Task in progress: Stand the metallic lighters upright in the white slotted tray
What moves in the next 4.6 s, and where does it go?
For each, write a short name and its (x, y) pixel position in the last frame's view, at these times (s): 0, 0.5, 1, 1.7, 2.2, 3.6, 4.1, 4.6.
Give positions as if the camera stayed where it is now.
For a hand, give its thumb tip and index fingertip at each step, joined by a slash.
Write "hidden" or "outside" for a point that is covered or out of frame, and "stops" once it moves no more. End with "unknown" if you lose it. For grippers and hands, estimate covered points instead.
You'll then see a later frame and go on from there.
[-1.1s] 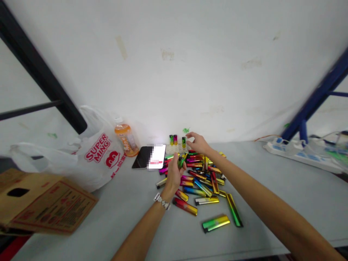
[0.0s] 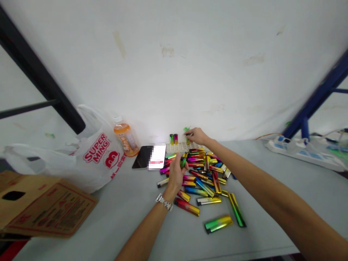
green and gold lighter: (183, 162) (181, 161) (178, 160) (182, 138) stops
left hand: (179, 151)/(185, 166) (175, 151)/(184, 164) (171, 149)/(184, 160) (178, 154)/(182, 157) (182, 155)/(182, 162) (177, 157)/(178, 161) (175, 153)/(176, 154) (190, 157)/(191, 161)
right hand: (188, 137)/(184, 135) (188, 141)/(184, 135) (181, 158)/(179, 155) (184, 136)/(182, 135) (186, 136)/(183, 136) (189, 166)/(184, 161) (183, 160)/(182, 157) (190, 160)/(188, 158)

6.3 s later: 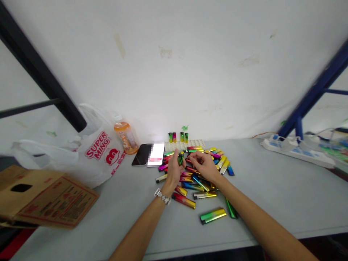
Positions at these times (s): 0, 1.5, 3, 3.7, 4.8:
green and gold lighter: (181, 159) (183, 156) (177, 138) stops
left hand: (180, 149)/(183, 162) (178, 151)/(186, 156) (177, 152)/(183, 160) (176, 152)/(182, 159) unknown
right hand: (190, 158)/(189, 160) (188, 155)/(188, 151) (181, 139)/(177, 133) (190, 163)/(193, 161) (195, 155)/(195, 163)

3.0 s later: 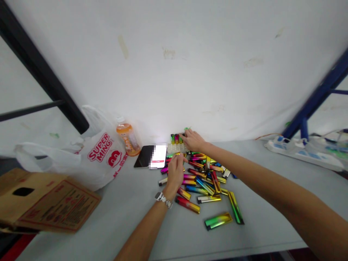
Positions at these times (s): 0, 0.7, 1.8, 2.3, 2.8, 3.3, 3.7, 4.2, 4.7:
red and gold lighter: (196, 165) (194, 163) hidden (187, 164) stops
right hand: (184, 141)/(180, 134) (194, 165)/(197, 163) (199, 157)/(199, 165) (197, 160)/(201, 170) (197, 161)/(202, 170) (196, 162)/(202, 171) (196, 162)/(201, 171) (196, 164)/(191, 160) (191, 162)/(192, 162)

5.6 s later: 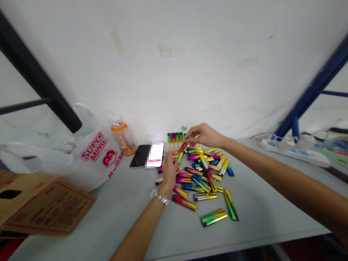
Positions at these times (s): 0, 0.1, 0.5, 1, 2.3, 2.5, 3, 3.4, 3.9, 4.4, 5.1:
red and gold lighter: (183, 147) (187, 136) (185, 128) (186, 135) stops
magenta and gold lighter: hidden hidden hidden hidden hidden (193, 157) (193, 157) (193, 152) (186, 161) stops
left hand: (174, 150)/(177, 156) (172, 150)/(175, 156) (175, 151)/(177, 156) (175, 151)/(178, 157) (176, 152)/(179, 159) (183, 156)/(184, 162) (183, 156)/(183, 164) (180, 153)/(182, 158) (192, 158)/(192, 163) (189, 160)/(187, 167) (192, 159)/(189, 166)
right hand: (187, 141)/(186, 141) (188, 132)/(187, 131) (185, 125)/(184, 124) (186, 131)/(185, 132) (187, 135)/(185, 134) (193, 144)/(189, 141) (193, 158)/(191, 154) (190, 155)/(190, 154) (190, 164)/(189, 166) (193, 166)/(187, 162) (192, 166)/(190, 166)

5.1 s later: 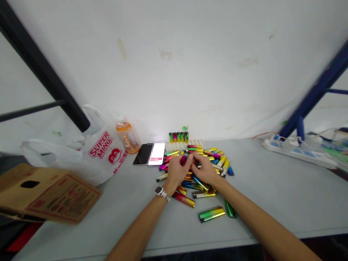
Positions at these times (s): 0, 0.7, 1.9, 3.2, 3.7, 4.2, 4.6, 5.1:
magenta and gold lighter: (184, 159) (183, 159) (190, 152) (192, 135) stops
left hand: (190, 157)/(188, 164) (189, 156)/(186, 162) (190, 160)/(189, 156) (190, 159)/(189, 160) (190, 160)/(189, 165) stops
right hand: (191, 164)/(189, 164) (190, 164)/(186, 161) (196, 149)/(197, 148) (191, 133)/(190, 131) (189, 134)/(190, 131) (191, 135)/(188, 132) (194, 140)/(189, 131) (195, 151)/(195, 149)

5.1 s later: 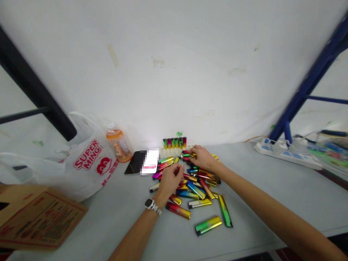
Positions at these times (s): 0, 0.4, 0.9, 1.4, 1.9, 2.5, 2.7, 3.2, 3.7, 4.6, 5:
red and gold lighter: (188, 158) (188, 157) (176, 165) (175, 167) (177, 168) (165, 163) (167, 164) (173, 164) (176, 158) (177, 163) (175, 168)
left hand: (184, 166)/(183, 174) (183, 166)/(182, 173) (181, 162)/(183, 162) (182, 162)/(179, 171) (183, 163)/(178, 174) (171, 157)/(171, 167) (172, 159)/(172, 168) (177, 162)/(176, 169) (181, 155)/(179, 164) (183, 159)/(181, 168) (172, 156)/(178, 172)
right hand: (190, 158)/(190, 155) (187, 161)/(189, 159) (179, 168)/(176, 169) (189, 162)/(185, 161) (186, 155)/(183, 153) (182, 160)/(179, 156) (178, 153)/(177, 151) (180, 149)/(176, 149) (190, 159)/(188, 158) (184, 164)/(182, 161) (176, 166)/(175, 164)

